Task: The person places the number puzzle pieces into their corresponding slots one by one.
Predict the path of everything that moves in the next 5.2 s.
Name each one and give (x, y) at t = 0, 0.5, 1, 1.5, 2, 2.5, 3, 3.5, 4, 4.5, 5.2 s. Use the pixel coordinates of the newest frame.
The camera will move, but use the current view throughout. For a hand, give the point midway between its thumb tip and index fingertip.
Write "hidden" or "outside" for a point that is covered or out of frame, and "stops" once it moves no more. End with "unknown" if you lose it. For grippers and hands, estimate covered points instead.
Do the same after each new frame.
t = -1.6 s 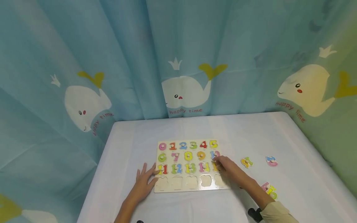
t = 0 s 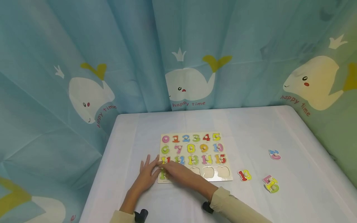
yellow and pink number 17 piece: (268, 180) (268, 180) (268, 180) (268, 180) (268, 180) (268, 180) (262, 177) (196, 172) (179, 172) stops
yellow and green number 19 piece: (272, 186) (272, 186) (272, 186) (272, 186) (272, 186) (282, 184) (284, 185) stops
right hand: (162, 171) (222, 159) (252, 172) (244, 174) (272, 176) (280, 183) (262, 177) (196, 168) (176, 169) (219, 156) (263, 156)

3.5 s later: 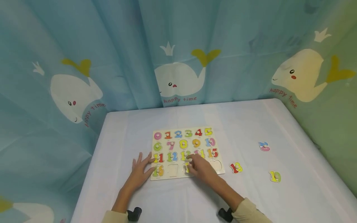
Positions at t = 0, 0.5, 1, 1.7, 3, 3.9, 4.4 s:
yellow and pink number 17 piece: (189, 168) (172, 169) stops
red and yellow number 18 piece: (237, 167) (237, 167) (237, 167) (237, 167) (224, 167) (187, 168) (187, 168)
yellow and green number 19 piece: (275, 177) (275, 177) (275, 177) (275, 177) (275, 177) (275, 177) (245, 171)
right hand: (189, 164) (169, 166) (211, 151) (254, 149) (225, 168) (233, 160) (248, 172)

